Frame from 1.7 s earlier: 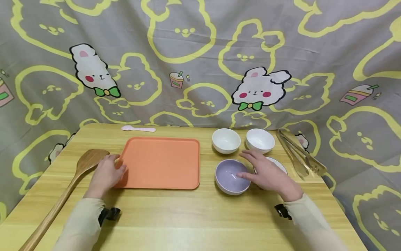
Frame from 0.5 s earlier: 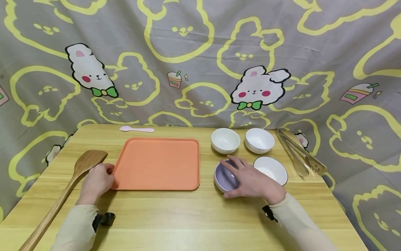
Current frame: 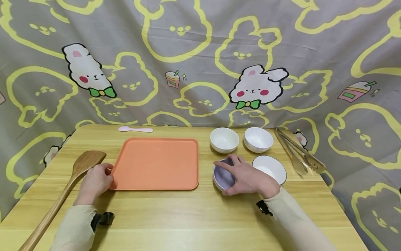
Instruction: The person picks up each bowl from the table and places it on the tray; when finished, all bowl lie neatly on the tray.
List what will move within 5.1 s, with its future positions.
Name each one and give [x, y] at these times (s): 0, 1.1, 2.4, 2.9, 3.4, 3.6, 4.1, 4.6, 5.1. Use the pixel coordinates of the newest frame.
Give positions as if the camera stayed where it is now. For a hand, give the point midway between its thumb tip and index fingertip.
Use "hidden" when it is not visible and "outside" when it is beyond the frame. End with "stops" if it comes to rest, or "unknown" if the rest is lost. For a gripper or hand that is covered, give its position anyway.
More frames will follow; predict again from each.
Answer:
purple bowl: [229, 176] [200, 157] [162, 145] [152, 148] [148, 145] [147, 144] [142, 144] stops
right hand: [219, 178] [189, 160] [152, 147] [141, 149] [136, 146] [135, 145] [130, 145] [129, 144] [133, 142]

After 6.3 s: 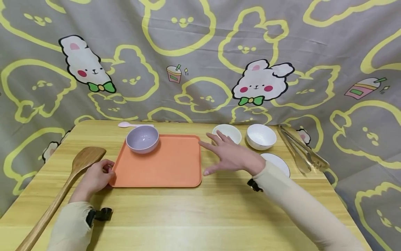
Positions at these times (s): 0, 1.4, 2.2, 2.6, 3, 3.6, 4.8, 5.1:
white bowl with dark rim: [273, 169] [273, 169] [271, 169] [263, 163] [246, 162] [223, 156] [186, 141] [182, 140]
right hand: [201, 157] [259, 169] [260, 169] [252, 165] [236, 165] [212, 160] [174, 143] [171, 142]

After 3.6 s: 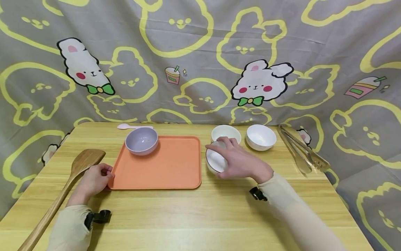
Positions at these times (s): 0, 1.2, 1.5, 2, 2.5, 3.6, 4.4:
white bowl with dark rim: [222, 158] [185, 143] [181, 142] stops
right hand: [211, 162] [173, 144] [170, 143] [169, 143] [168, 142] [200, 142] [234, 138]

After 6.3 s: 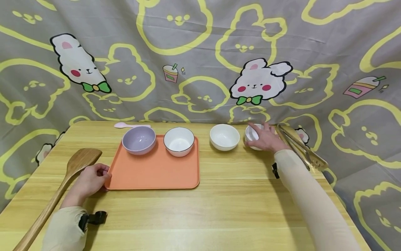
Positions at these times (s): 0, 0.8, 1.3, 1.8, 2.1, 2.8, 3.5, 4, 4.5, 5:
plain white bowl: [260, 137] [264, 139] [263, 143] [257, 147] [251, 150] [234, 155] [216, 158] [200, 163] [180, 167] [168, 168]
right hand: [249, 133] [253, 136] [251, 141] [246, 147] [240, 152] [223, 159] [205, 162] [189, 169] [168, 175] [155, 178]

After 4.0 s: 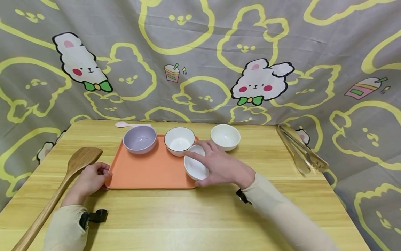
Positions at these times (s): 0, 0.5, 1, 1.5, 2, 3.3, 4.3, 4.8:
plain white bowl: [201, 162] [181, 166] [169, 168] [157, 171] [143, 172] [133, 169] stops
right hand: [190, 169] [169, 174] [156, 178] [144, 181] [130, 183] [117, 180] [131, 177] [154, 167]

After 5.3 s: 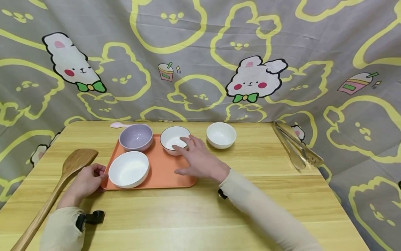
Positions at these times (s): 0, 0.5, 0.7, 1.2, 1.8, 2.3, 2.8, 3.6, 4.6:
cream white bowl: [221, 135] [221, 135] [221, 135] [221, 135] [221, 135] [221, 135] [222, 138] [220, 146] [205, 159]
right hand: [174, 159] [201, 146] [206, 144] [209, 134] [207, 132] [209, 132] [210, 137] [208, 146] [191, 163]

